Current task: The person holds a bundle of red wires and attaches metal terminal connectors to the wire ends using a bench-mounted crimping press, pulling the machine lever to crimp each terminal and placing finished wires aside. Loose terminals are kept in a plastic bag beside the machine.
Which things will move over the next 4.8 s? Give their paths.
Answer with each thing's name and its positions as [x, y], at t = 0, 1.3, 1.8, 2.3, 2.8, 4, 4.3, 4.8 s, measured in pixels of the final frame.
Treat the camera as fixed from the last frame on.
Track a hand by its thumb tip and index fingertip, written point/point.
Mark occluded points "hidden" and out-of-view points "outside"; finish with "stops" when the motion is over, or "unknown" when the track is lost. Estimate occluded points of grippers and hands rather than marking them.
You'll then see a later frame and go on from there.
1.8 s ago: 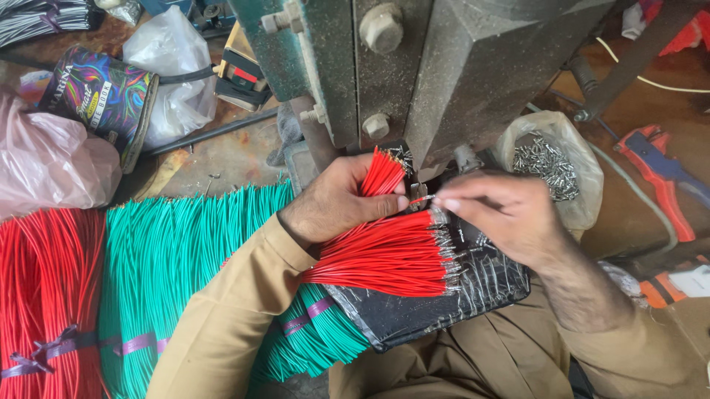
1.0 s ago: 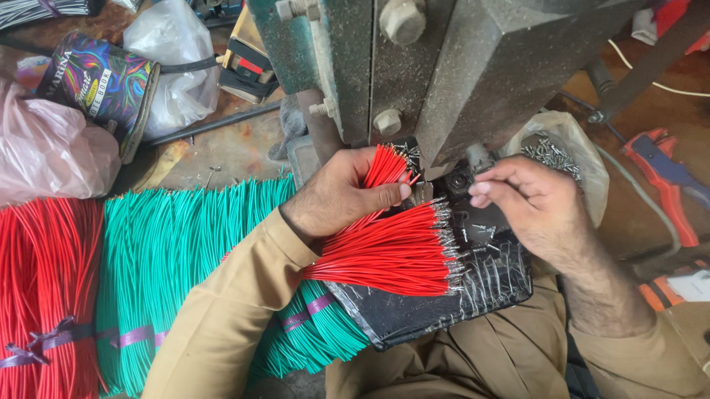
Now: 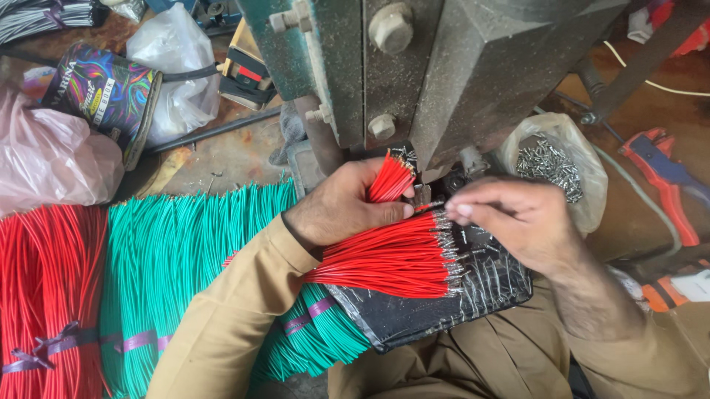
bundle of red wires: [389, 182] [386, 172] [387, 177] [384, 173] [382, 172] [383, 171] [380, 169] [385, 173]
small metal terminal: hidden hidden hidden [465, 188] [423, 184] hidden hidden hidden
small metal terminal: hidden hidden hidden hidden hidden [458, 181] [425, 182] [427, 184]
left hand: [409, 209]/[407, 197] [404, 189]/[404, 188] [407, 201]/[405, 195] [405, 192]/[401, 194] [402, 189]/[400, 192] [404, 190]/[401, 189] [401, 184]/[399, 188] [409, 192]/[405, 192]
right hand: [463, 210]/[455, 200] [441, 183]/[441, 183] [480, 221]/[476, 208] [476, 189]/[470, 183] [435, 186]/[436, 187] [473, 184]/[467, 178] [440, 183]/[437, 182] [442, 193]/[439, 188]

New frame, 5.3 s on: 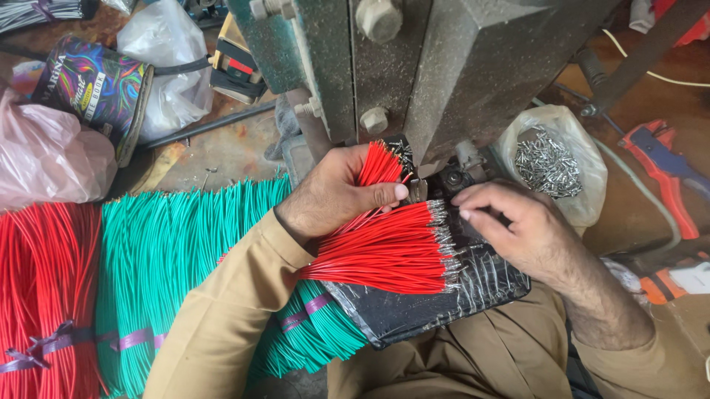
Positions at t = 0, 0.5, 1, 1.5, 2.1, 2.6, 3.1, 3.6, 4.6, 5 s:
small metal terminal: hidden hidden hidden hidden [481, 241] [469, 231] [457, 189] [413, 180] hidden hidden
small metal terminal: hidden hidden hidden hidden hidden hidden hidden hidden [464, 237] [434, 173]
left hand: [404, 191]/[401, 186] [394, 185]/[394, 186] [390, 183]/[390, 183] [397, 182]/[395, 186] [398, 188]/[395, 189] [392, 192]/[396, 185] [391, 190]/[394, 188] [390, 184]/[390, 186] [398, 194]/[398, 190] [389, 185]/[387, 187]
right hand: [467, 216]/[464, 206] [480, 222]/[475, 208] [436, 183]/[432, 177] [431, 179]/[432, 180] [495, 241]/[487, 227] [482, 236]/[478, 226] [467, 194]/[460, 183] [428, 181]/[428, 181] [475, 240]/[471, 230] [447, 183]/[441, 177]

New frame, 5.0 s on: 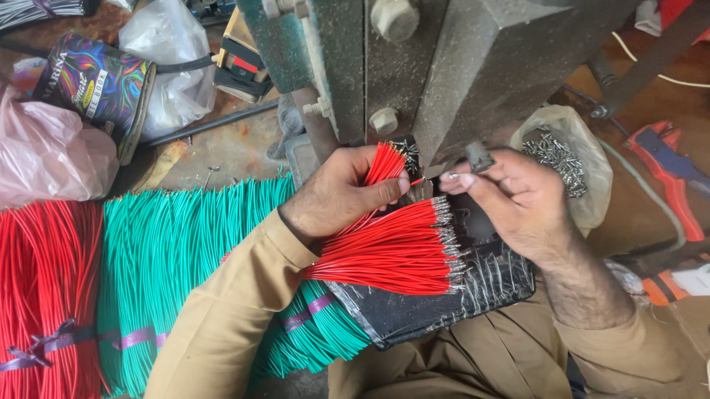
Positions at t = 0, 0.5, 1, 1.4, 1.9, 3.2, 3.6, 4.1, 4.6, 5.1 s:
bundle of red wires: [385, 166] [387, 167] [393, 180] [388, 172] [390, 163] [386, 169] [385, 165] [393, 166] [391, 167] [383, 168]
small metal terminal: [451, 175] [430, 182] hidden hidden hidden hidden hidden hidden hidden hidden
pinch of metal terminals: hidden hidden hidden [541, 177] [533, 190] [477, 227] [477, 227] [477, 227] [477, 227] hidden
small metal terminal: hidden hidden hidden hidden hidden [462, 178] [422, 177] [427, 177] hidden hidden
small metal terminal: hidden hidden hidden hidden hidden hidden hidden hidden [467, 207] [424, 181]
left hand: [406, 187]/[404, 189] [405, 186]/[406, 186] [411, 212]/[406, 200] [417, 198]/[411, 187] [409, 180]/[405, 169] [403, 187]/[404, 186] [403, 181]/[401, 185] [414, 182]/[412, 185] [411, 189]/[410, 187] [403, 187]/[399, 191]
right hand: [466, 185]/[459, 179] [443, 181]/[445, 181] [487, 192]/[477, 181] [547, 185]/[536, 169] [544, 187]/[533, 178] [477, 186]/[470, 178] [437, 178]/[439, 179] [447, 187]/[444, 182] [476, 209]/[480, 201] [441, 182]/[439, 182]

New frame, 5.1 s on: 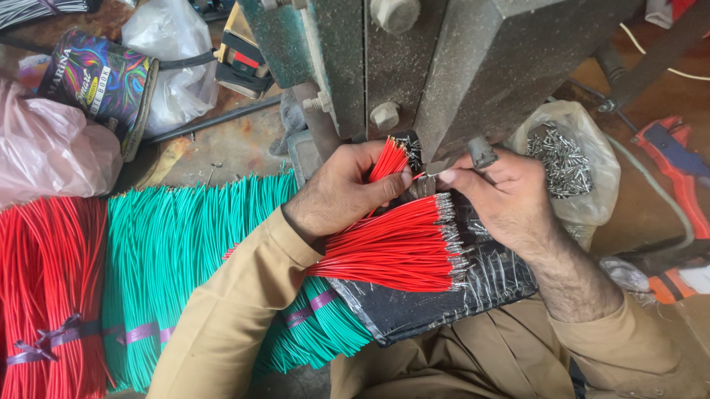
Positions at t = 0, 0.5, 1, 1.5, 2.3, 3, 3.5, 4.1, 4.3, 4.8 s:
small metal terminal: hidden hidden hidden hidden hidden hidden hidden hidden [470, 196] [417, 176]
left hand: [410, 182]/[406, 186] [419, 187]/[417, 185] [414, 191]/[413, 184] [400, 182]/[404, 178] [410, 196]/[408, 185] [398, 182]/[400, 182] [402, 181]/[401, 183] [406, 193]/[404, 190] [400, 187]/[400, 183] [393, 182]/[394, 184]
right hand: [449, 176]/[448, 176] [454, 185]/[451, 178] [484, 215]/[483, 206] [443, 177]/[442, 173] [471, 202]/[463, 194] [445, 177]/[442, 171] [440, 179]/[444, 182] [474, 219]/[472, 211] [477, 192]/[475, 185] [432, 176]/[432, 180]

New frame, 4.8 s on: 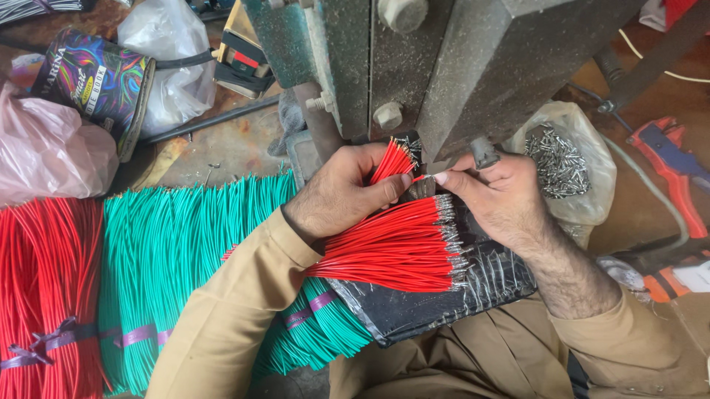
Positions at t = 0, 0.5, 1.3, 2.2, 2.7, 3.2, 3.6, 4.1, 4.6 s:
small metal terminal: [429, 176] [443, 196] hidden hidden hidden hidden hidden hidden hidden
small metal terminal: hidden hidden [458, 172] [433, 177] hidden hidden hidden hidden hidden
left hand: [408, 183]/[408, 185] [417, 202]/[413, 191] [413, 190]/[412, 182] [410, 188]/[412, 183] [417, 194]/[419, 188] [405, 183]/[408, 180] stops
right hand: [444, 177]/[444, 180] [473, 203]/[466, 191] [479, 182]/[470, 173] [450, 188]/[445, 183] [497, 210]/[490, 200] [446, 176]/[445, 173] [445, 177]/[447, 177] [475, 216]/[472, 201] [472, 179]/[463, 172]

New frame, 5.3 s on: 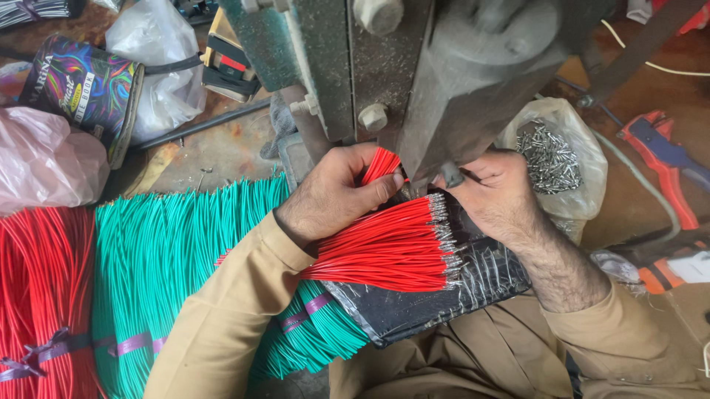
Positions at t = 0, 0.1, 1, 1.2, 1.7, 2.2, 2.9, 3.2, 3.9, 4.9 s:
bundle of red wires: [380, 166] [381, 164] [376, 161] [381, 162] [380, 167] [385, 170] [376, 161] [377, 161] [392, 175] [391, 175]
small metal terminal: hidden hidden [472, 173] [430, 171] hidden hidden hidden hidden hidden hidden
small metal terminal: hidden hidden [485, 227] [485, 227] [485, 227] [485, 227] [423, 173] [419, 174] hidden hidden
left hand: [401, 181]/[399, 183] [401, 182]/[401, 182] [401, 181]/[398, 179] [398, 181]/[398, 181] [396, 182]/[398, 180] [403, 194]/[403, 189] [396, 178]/[394, 180] [396, 180]/[398, 175] [403, 198]/[406, 190] [409, 193]/[412, 189]
right hand: [440, 178]/[443, 177] [436, 177]/[442, 179] [478, 181]/[474, 175] [453, 176]/[447, 170] [437, 177]/[441, 179] [484, 219]/[476, 205] [438, 171]/[434, 167] [435, 176]/[440, 180] [527, 168]/[525, 151] [501, 206]/[484, 193]

